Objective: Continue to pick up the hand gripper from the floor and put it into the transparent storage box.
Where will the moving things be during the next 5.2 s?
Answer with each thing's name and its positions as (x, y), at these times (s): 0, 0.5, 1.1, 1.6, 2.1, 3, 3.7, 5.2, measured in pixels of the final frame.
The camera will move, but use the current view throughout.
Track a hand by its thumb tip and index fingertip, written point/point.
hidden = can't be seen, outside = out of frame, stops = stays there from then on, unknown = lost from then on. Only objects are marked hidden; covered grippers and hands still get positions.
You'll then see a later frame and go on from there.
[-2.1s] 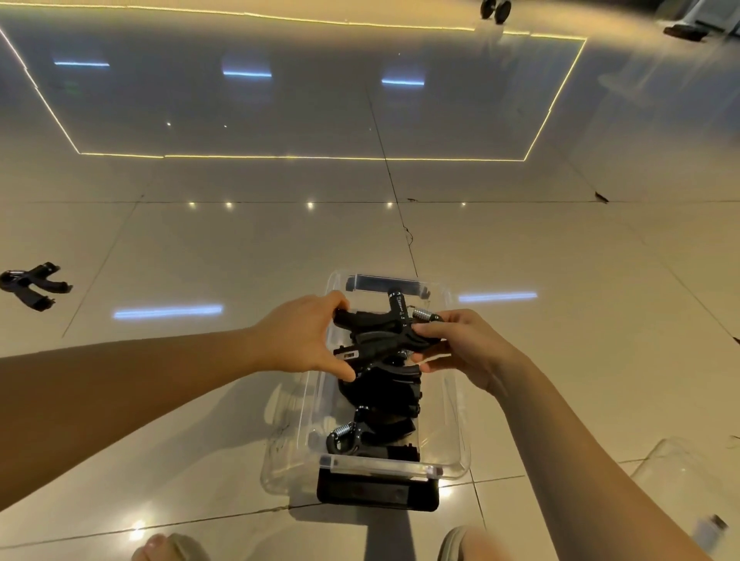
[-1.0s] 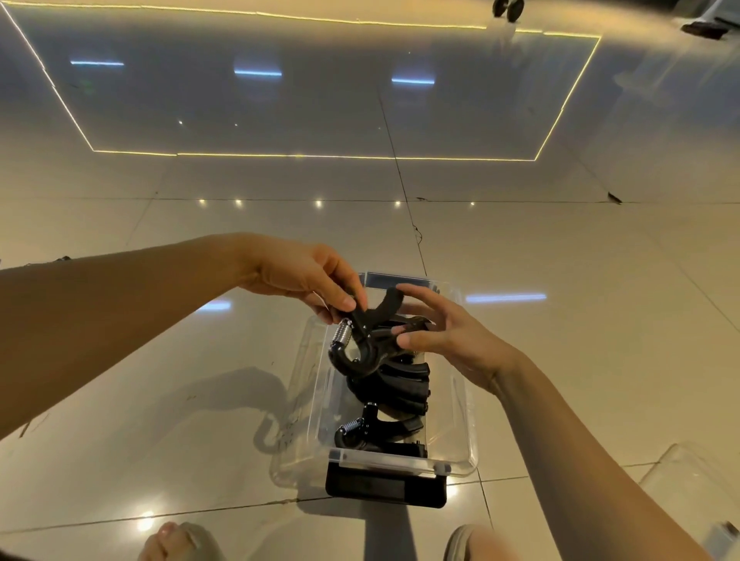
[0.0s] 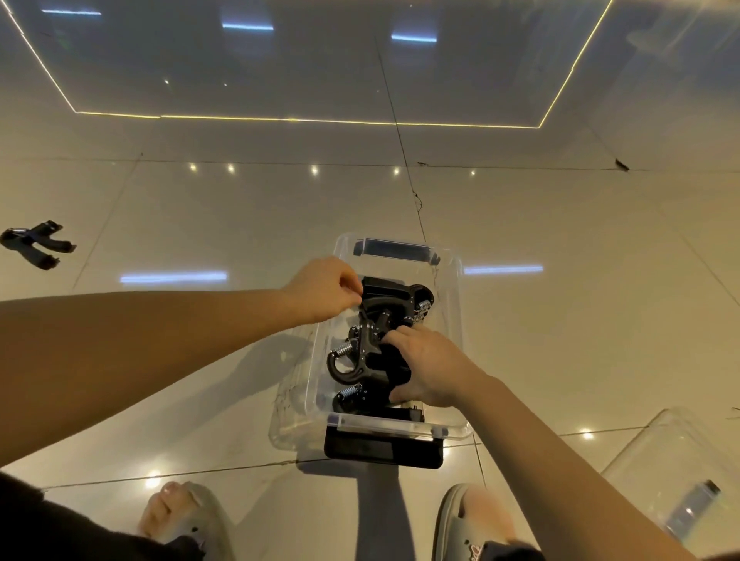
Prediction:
black hand gripper: (368, 356) (385, 343) stops
left hand: (359, 298)/(362, 291) (359, 305)/(332, 273) (342, 300)/(326, 272) (322, 298)/(294, 271) outside outside outside outside
right hand: (386, 394)/(382, 339) (382, 411)/(381, 365) (394, 384)/(400, 373) (395, 356)/(403, 350) (110, 330)/(134, 313) outside outside outside

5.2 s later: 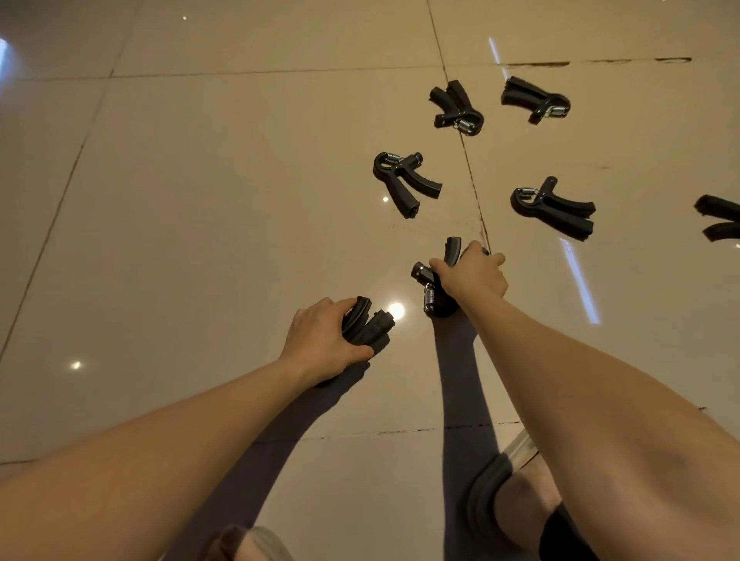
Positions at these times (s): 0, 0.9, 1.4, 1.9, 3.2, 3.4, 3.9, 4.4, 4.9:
black hand gripper: (358, 331) outside hidden hidden hidden hidden hidden hidden hidden
black hand gripper: (443, 281) outside hidden hidden outside outside outside outside outside
left hand: (374, 344)/(357, 306) outside/(652, 490) unknown
right hand: (432, 260)/(472, 255) outside unknown

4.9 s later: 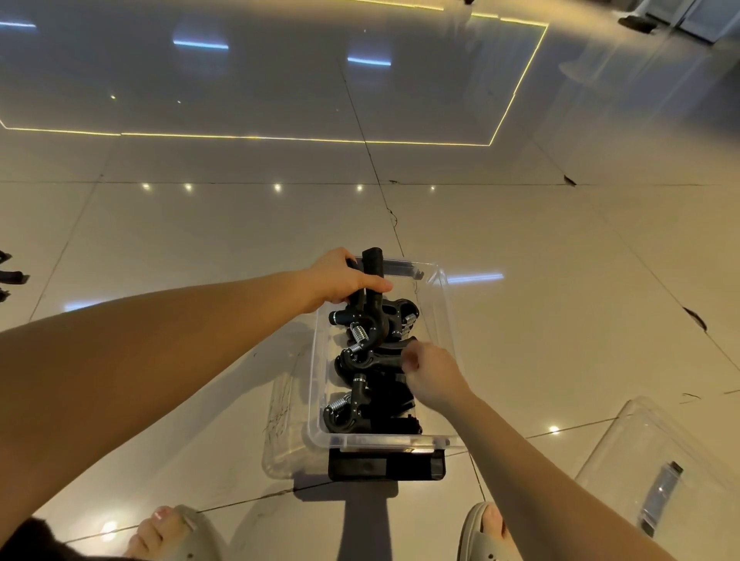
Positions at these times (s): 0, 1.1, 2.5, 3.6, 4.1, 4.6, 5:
black hand gripper: (364, 303) (373, 315) (379, 351) (374, 357) stops
left hand: (388, 283)/(365, 267) (393, 336)/(402, 278) (379, 345)/(372, 343) (353, 285)/(349, 283) outside unknown
right hand: (408, 361)/(401, 360) (419, 308)/(407, 316) (406, 375)/(398, 357) (384, 319)/(391, 316) outside/(40, 284) outside outside

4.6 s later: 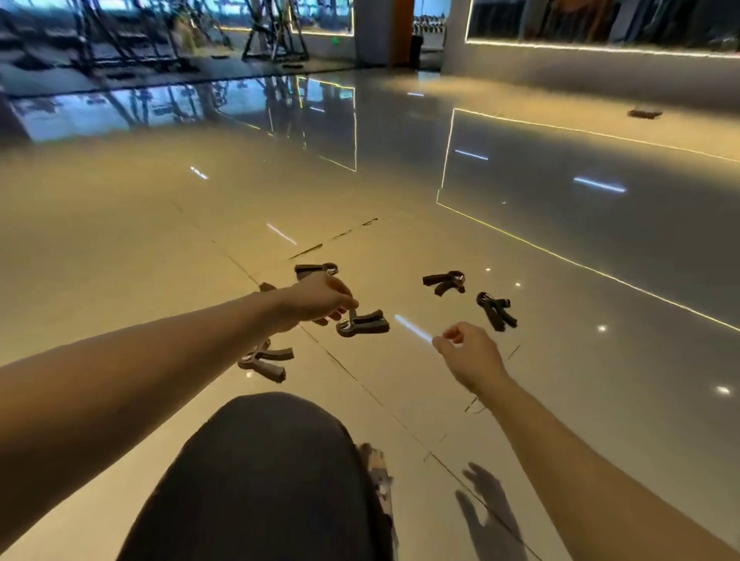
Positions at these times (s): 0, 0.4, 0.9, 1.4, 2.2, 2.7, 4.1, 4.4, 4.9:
black hand gripper: (265, 361) (265, 361) (276, 353) (291, 350) (376, 276) (657, 322) outside outside outside
black hand gripper: (362, 324) (362, 324) (355, 319) (362, 334) (439, 276) (710, 305) outside outside outside
left hand: (355, 302)/(353, 303) (298, 326)/(279, 321) (282, 371)/(285, 344) (308, 365)/(299, 341) (410, 285)/(390, 246) (707, 360)/(625, 238) outside outside outside
right hand: (437, 335)/(444, 334) (360, 323)/(371, 310) (348, 333)/(353, 315) (356, 343)/(365, 333) (431, 295)/(447, 273) (692, 343)/(726, 291) outside outside outside

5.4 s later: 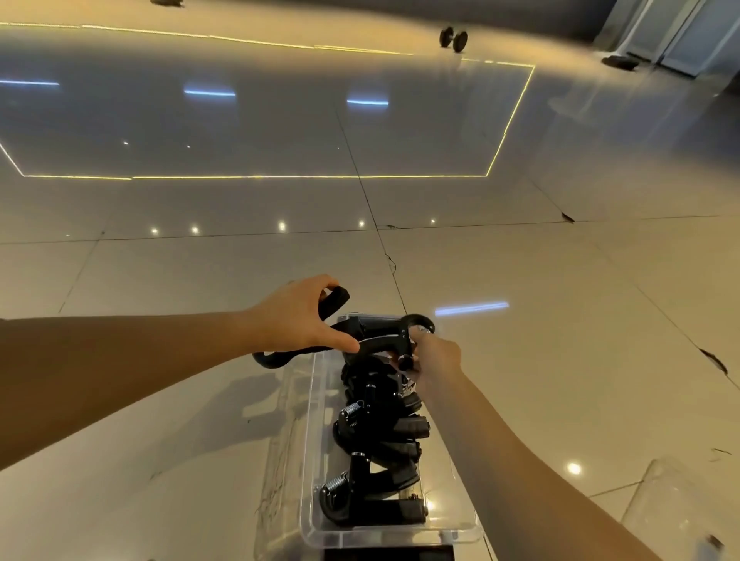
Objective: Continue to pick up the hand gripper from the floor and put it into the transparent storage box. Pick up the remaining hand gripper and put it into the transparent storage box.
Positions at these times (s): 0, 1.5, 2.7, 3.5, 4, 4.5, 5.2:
black hand gripper: (308, 330) (326, 333) (377, 351) (363, 374) (394, 339) (398, 350) (384, 363)
black hand gripper: (388, 341) (380, 381) (380, 381) hidden hidden hidden hidden
left hand: (357, 341)/(344, 287) (366, 351)/(355, 307) (349, 324)/(352, 329) (384, 330)/(385, 332) (372, 339)/(356, 305) (367, 362)/(370, 354) (376, 375)/(365, 365)
right hand: (406, 333)/(408, 338) (393, 319)/(378, 332) (428, 316)/(430, 305) (376, 337)/(390, 359) (420, 344)/(410, 366) (423, 364)/(408, 377) (390, 384)/(398, 375)

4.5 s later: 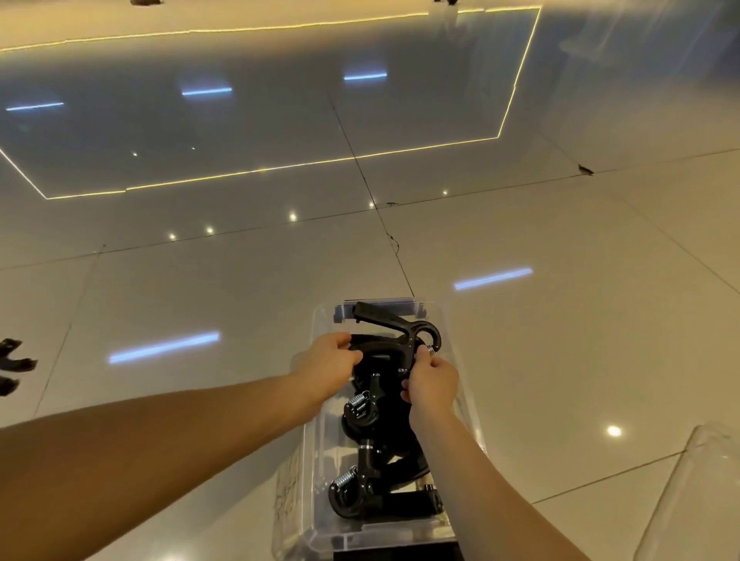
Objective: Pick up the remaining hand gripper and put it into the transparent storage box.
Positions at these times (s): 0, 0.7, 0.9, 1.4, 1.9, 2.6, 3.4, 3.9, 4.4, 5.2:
black hand gripper: (395, 337) (386, 350) (386, 350) (388, 349) (388, 348) (388, 357) (388, 357) (388, 357) (388, 357) hidden
left hand: (363, 353)/(367, 344) (378, 364)/(367, 354) (361, 367)/(365, 364) (361, 367)/(363, 366) (363, 364)/(362, 358) (360, 390)/(370, 390) (366, 395)/(380, 397) (368, 394)/(376, 401) (117, 394)/(139, 392) unknown
right hand: (426, 348)/(410, 363) (394, 372)/(403, 361) (397, 375)/(404, 361) (405, 364)/(414, 342) (406, 371)/(421, 339) (420, 399)/(409, 385) (413, 423)/(397, 398) (403, 395)/(403, 373) (224, 386)/(247, 343) outside

